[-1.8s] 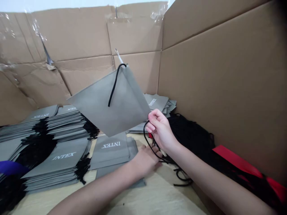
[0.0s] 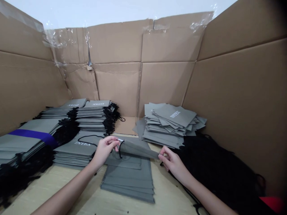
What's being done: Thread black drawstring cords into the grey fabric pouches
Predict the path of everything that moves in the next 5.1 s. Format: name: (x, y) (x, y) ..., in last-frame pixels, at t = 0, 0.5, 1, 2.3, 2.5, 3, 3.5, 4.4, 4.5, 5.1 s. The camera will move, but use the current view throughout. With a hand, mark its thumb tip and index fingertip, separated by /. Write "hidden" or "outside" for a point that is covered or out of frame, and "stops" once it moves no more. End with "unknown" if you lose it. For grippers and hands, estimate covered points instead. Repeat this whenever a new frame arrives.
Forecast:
grey fabric pouch: (138, 150) (138, 151) (138, 152) (129, 151) (126, 148) (121, 144) (122, 145) (123, 144) (123, 146) (120, 147)
black drawstring cord: (120, 149) (120, 150) (120, 151) (158, 162) (152, 168) (153, 160) (144, 147) (148, 145) (149, 146) (156, 161)
thin white threading rod: (120, 140) (120, 143) (120, 144) (163, 146) (168, 144) (169, 144) (181, 148) (181, 148) (179, 151) (175, 152)
left hand: (119, 140)/(119, 141) (118, 141)/(120, 142) (118, 143)/(120, 141) (117, 148)/(109, 151) (113, 145)/(106, 149) (109, 143)/(102, 147) (113, 147)/(104, 151) (112, 148)/(104, 150) (112, 150)/(109, 147) (138, 156)/(140, 154)
right hand: (158, 153)/(162, 157) (158, 155)/(162, 159) (157, 156)/(162, 160) (181, 145)/(177, 148) (188, 143)/(184, 145) (192, 144)/(190, 147) (148, 150)/(147, 143) (159, 142)/(154, 137) (161, 143)/(156, 137) (167, 154)/(159, 156)

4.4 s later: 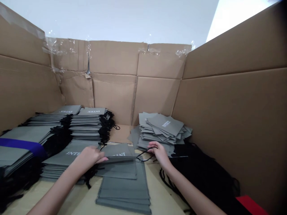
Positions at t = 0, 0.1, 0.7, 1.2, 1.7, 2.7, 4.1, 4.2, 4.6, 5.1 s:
grey fabric pouch: (119, 154) (119, 156) (116, 157) (118, 157) (121, 158) (121, 160) (121, 158) (121, 158) (125, 162) (127, 161)
black drawstring cord: (143, 154) (144, 155) (150, 171) (142, 164) (139, 163) (143, 165) (142, 164) (142, 164) (139, 161) (139, 160)
thin white threading rod: (173, 157) (171, 160) (167, 161) (163, 162) (164, 165) (166, 165) (167, 167) (167, 167) (163, 170) (163, 174)
left hand: (108, 158)/(99, 161) (108, 160)/(105, 157) (134, 166)/(136, 164) (129, 161)/(126, 166) (133, 165)/(128, 173) (135, 169)/(131, 177) (133, 170)/(132, 168) (133, 169)/(131, 169) (129, 165)/(127, 166) (128, 164)/(127, 166)
right hand: (153, 151)/(148, 146) (155, 152)/(150, 146) (161, 163)/(153, 165) (159, 163)/(151, 163) (160, 166)/(150, 165) (164, 166)/(154, 166) (163, 169)/(152, 166) (162, 169)/(151, 167) (160, 169)/(149, 168) (155, 172)/(147, 169)

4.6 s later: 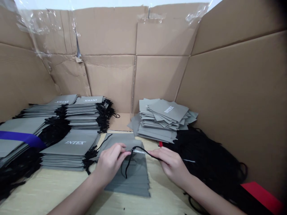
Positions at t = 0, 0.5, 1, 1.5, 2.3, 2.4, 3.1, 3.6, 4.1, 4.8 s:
grey fabric pouch: (123, 149) (125, 148) (127, 153) (131, 155) (133, 158) (133, 158) (133, 158) (132, 157) (131, 156) (127, 156)
black drawstring cord: (138, 148) (137, 147) (135, 149) (134, 152) (136, 154) (136, 154) (137, 154) (137, 152) (137, 152) (138, 155)
left hand: (127, 152)/(125, 153) (126, 151)/(125, 153) (125, 150)/(128, 154) (125, 151)/(128, 156) (126, 152)/(130, 157) (126, 152)/(130, 157) (126, 151)/(129, 157) (125, 150)/(128, 155) (126, 150)/(128, 153) (128, 149)/(127, 157)

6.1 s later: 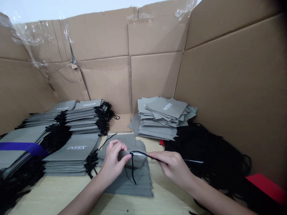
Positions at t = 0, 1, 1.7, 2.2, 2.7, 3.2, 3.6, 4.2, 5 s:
grey fabric pouch: (129, 155) (128, 156) (128, 158) (129, 160) (129, 160) (129, 161) (129, 159) (124, 155) (121, 151)
black drawstring cord: (138, 152) (135, 155) (136, 155) (136, 155) (136, 155) (136, 155) (137, 155) (136, 156) (140, 160)
thin white threading rod: (167, 158) (165, 160) (167, 161) (166, 162) (166, 161) (167, 161) (169, 161) (168, 162) (169, 166)
left hand: (128, 154)/(127, 153) (121, 152)/(123, 159) (121, 153)/(123, 160) (121, 152)/(124, 159) (122, 152)/(125, 158) (123, 152)/(126, 157) (128, 154)/(129, 158) (128, 156)/(128, 161) (130, 161)/(133, 162)
right hand: (159, 157)/(146, 156) (159, 161)/(146, 159) (162, 163)/(146, 159) (160, 162)/(146, 159) (161, 162)/(147, 158) (161, 162)/(147, 158) (161, 161)/(147, 157) (158, 162)/(144, 159) (160, 167)/(145, 164)

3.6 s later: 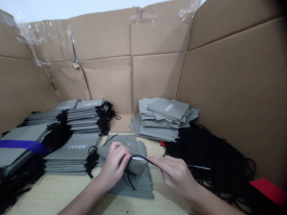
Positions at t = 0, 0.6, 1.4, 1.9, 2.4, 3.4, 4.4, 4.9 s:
grey fabric pouch: (129, 160) (124, 155) (122, 152) (124, 149) (117, 151) (119, 156) (119, 156) (118, 160)
black drawstring cord: (137, 156) (137, 157) (141, 161) (137, 153) (137, 157) (140, 162) (148, 183) (147, 165)
thin white threading rod: (170, 163) (169, 164) (170, 167) (167, 162) (165, 166) (164, 170) (145, 170) (142, 166)
left hand: (128, 155)/(130, 159) (128, 156)/(128, 161) (130, 161)/(133, 163) (126, 154)/(126, 156) (127, 157)/(128, 163) (130, 165)/(131, 169) (135, 168)/(134, 172) (136, 169)/(134, 170)
right hand: (162, 162)/(147, 159) (158, 163)/(144, 160) (161, 169)/(145, 165) (158, 161)/(145, 158) (157, 166)/(143, 164) (153, 170)/(144, 173) (150, 167)/(149, 171) (152, 164)/(148, 169)

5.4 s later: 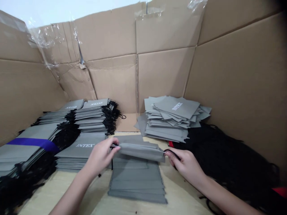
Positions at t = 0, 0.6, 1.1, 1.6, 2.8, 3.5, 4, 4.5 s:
grey fabric pouch: (141, 152) (138, 151) (138, 155) (136, 154) (143, 152) (144, 155) stops
black drawstring cord: (171, 152) (112, 159) (113, 158) (176, 193) (182, 184) (184, 187) (117, 144) (119, 148)
thin white threading rod: (164, 153) (139, 157) (133, 162) (116, 149) (124, 138) (122, 144) (126, 146) (124, 144)
left hand: (120, 147)/(121, 144) (112, 137)/(111, 140) (112, 137)/(112, 141) (112, 138)/(112, 142) (114, 139)/(115, 135) (117, 142)/(119, 149) (109, 141)/(111, 146) (119, 143)/(120, 145)
right hand: (166, 151)/(169, 162) (159, 155)/(159, 162) (154, 178)/(153, 173) (159, 170)/(155, 170) (166, 159)/(163, 161) (165, 161)/(162, 163) (168, 158)/(167, 161) (168, 158)/(165, 162)

